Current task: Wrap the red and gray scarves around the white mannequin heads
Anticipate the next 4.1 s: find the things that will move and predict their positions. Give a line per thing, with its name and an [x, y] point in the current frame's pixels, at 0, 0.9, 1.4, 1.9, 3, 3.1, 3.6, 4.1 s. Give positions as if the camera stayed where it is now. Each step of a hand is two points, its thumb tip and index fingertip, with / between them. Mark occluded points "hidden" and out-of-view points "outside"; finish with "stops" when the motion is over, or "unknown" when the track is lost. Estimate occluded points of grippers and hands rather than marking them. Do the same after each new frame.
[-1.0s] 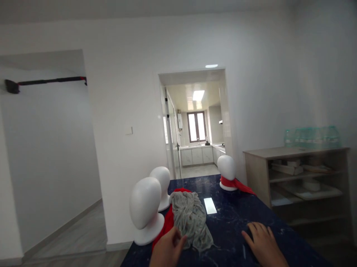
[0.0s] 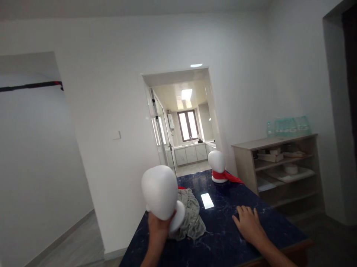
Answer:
white mannequin head: [161, 197] [208, 193] stops
gray scarf: [191, 215] [191, 215] [184, 214] [183, 213] [181, 215] [180, 214] [178, 219] [173, 220]
left hand: [180, 208]/[169, 201] [215, 216]/[204, 199] [171, 220]/[169, 223] [158, 200]/[164, 202] [146, 215]/[145, 222] [145, 210]/[146, 216] [158, 193]/[158, 198] [183, 208]/[173, 204]
right hand: [235, 215]/[236, 210] [238, 216]/[237, 211] [238, 216]/[237, 210] [239, 216]/[237, 210] [239, 216]/[238, 211] [239, 217]/[238, 212] [231, 219]/[230, 221] [169, 217]/[168, 217]

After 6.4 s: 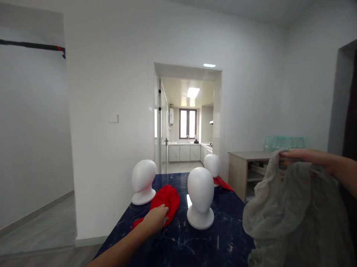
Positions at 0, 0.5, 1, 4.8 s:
gray scarf: [293, 211] [253, 209] [241, 214] [206, 216]
red scarf: [165, 203] [164, 212] stops
left hand: [174, 217]/[170, 218] [245, 206]/[237, 177] [202, 208]/[207, 211] [217, 203]/[220, 206]
right hand: [279, 148]/[275, 161] [235, 160]/[230, 168] [248, 191]/[247, 195] [208, 223]/[208, 221]

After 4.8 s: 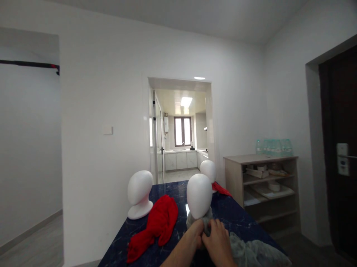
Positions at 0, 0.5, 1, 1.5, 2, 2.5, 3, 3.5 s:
gray scarf: [205, 225] [208, 227] [204, 230] [195, 231] [190, 232] [190, 222] [191, 228] [202, 232]
right hand: [208, 232]/[208, 230] [218, 225]/[217, 225] [218, 220]/[215, 221] [218, 221]/[214, 222] [218, 223]/[214, 224] [218, 222]/[215, 224] [215, 223]/[215, 225] [213, 242]/[211, 244]

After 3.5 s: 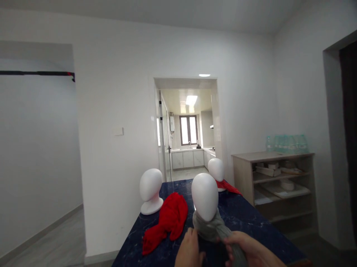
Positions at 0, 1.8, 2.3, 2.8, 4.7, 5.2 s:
white mannequin head: [205, 202] [241, 176] [237, 176] [229, 184] [234, 184] [234, 184]
gray scarf: [212, 228] [244, 200] [248, 196] [231, 201] stops
red scarf: [168, 219] [168, 219] [168, 219] [168, 219] [205, 240] [249, 199]
left hand: [207, 258]/[203, 232] [208, 228]/[203, 212] [210, 233]/[207, 219] [212, 235]/[207, 220] [203, 231]/[207, 227] [199, 220]/[201, 220]
right hand: [224, 238]/[222, 240] [238, 189]/[246, 183] [236, 187]/[241, 181] [229, 198]/[234, 191] unknown

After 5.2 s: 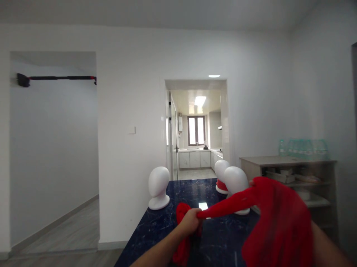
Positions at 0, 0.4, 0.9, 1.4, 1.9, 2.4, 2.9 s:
red scarf: [257, 204] [224, 203] [216, 173] [225, 160] [225, 183] [258, 158] [255, 175]
left hand: [204, 220]/[205, 221] [193, 182]/[187, 185] [219, 176]/[215, 180] [233, 172]/[231, 174] [224, 124]/[227, 122] [187, 105]/[190, 101] [205, 148]/[207, 148]

